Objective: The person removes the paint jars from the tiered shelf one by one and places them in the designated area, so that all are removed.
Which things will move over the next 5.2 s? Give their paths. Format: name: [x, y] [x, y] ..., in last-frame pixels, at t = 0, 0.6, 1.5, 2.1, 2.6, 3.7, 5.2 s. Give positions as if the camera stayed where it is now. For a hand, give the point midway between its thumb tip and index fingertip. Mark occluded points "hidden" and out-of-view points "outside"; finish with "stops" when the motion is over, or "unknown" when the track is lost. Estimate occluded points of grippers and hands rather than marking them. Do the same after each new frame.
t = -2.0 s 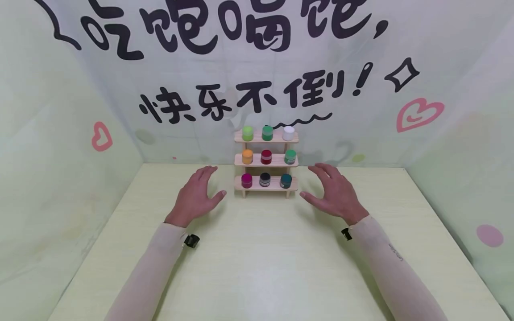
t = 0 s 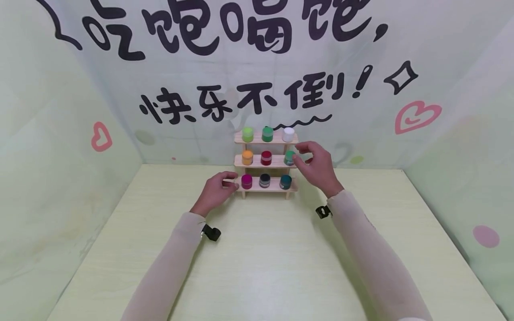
white paint jar: [288, 135] [288, 134] [291, 138] [290, 155] [283, 175] [247, 212] [245, 217]
right hand: [297, 151] [294, 132] [291, 135] [290, 152] [282, 175] [246, 213] [250, 201]

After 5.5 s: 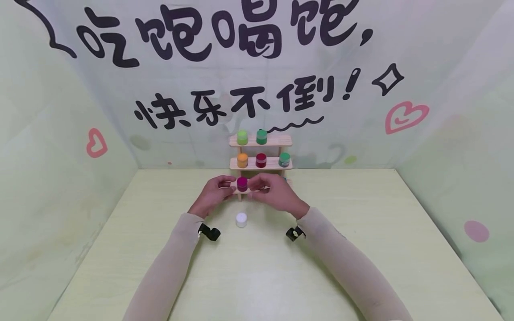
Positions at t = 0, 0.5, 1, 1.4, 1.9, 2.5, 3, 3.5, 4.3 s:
green paint jar: [262, 137] [262, 137] [262, 137] [262, 137] [262, 137] [261, 137] [263, 138] [264, 140] [265, 159]
right hand: [249, 191] [254, 173] [259, 158] [263, 145] [268, 135] [261, 134] [262, 135] [263, 138] [263, 158]

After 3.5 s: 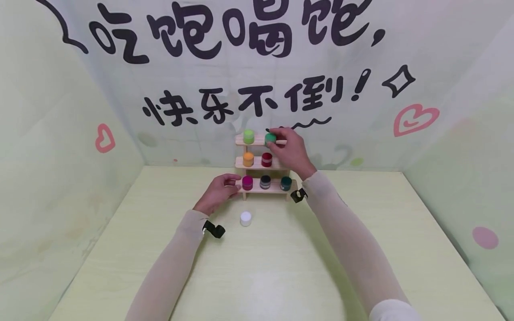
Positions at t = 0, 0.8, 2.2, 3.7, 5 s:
green paint jar: [271, 139] [271, 159] [269, 197] [263, 219] [263, 219]
right hand: [270, 137] [269, 157] [266, 198] [262, 219] [256, 199]

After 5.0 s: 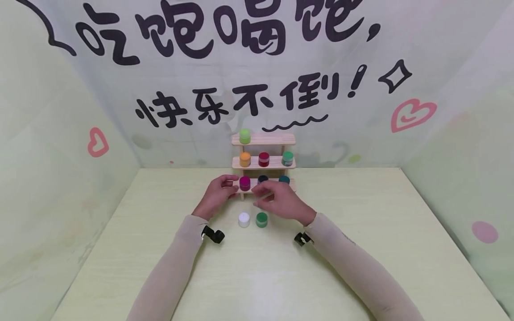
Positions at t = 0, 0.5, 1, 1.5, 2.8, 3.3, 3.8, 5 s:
lime green paint jar: [245, 136] [245, 136] [245, 136] [245, 136] [248, 137] [257, 145] [262, 160] [278, 195]
right hand: [254, 199] [253, 182] [249, 161] [251, 143] [247, 134] [257, 143] [261, 159] [276, 195]

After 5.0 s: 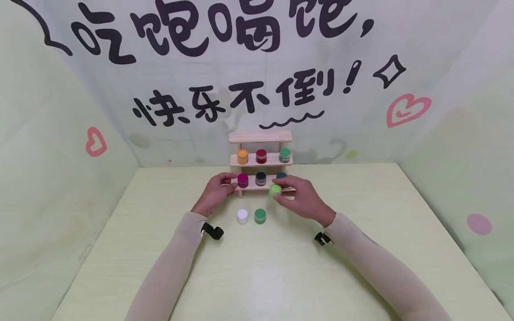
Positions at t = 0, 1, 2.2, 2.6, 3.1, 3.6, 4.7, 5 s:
lime green paint jar: [275, 191] [280, 213] stops
right hand: [274, 191] [280, 214] [276, 213] [278, 203] [283, 183] [291, 161] [285, 155] [287, 156]

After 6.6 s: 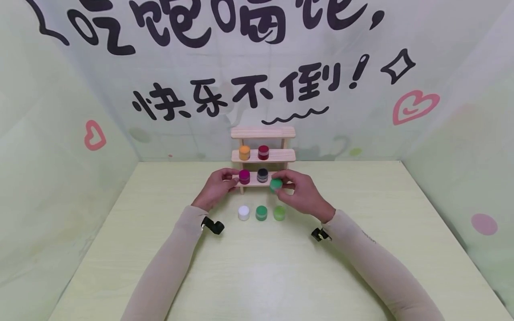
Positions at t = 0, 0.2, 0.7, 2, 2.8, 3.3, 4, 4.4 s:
green paint jar: [276, 185] [271, 191] [258, 208] [244, 232] stops
right hand: [275, 186] [269, 192] [256, 209] [242, 235] [247, 225] [258, 200] [271, 165] [273, 153]

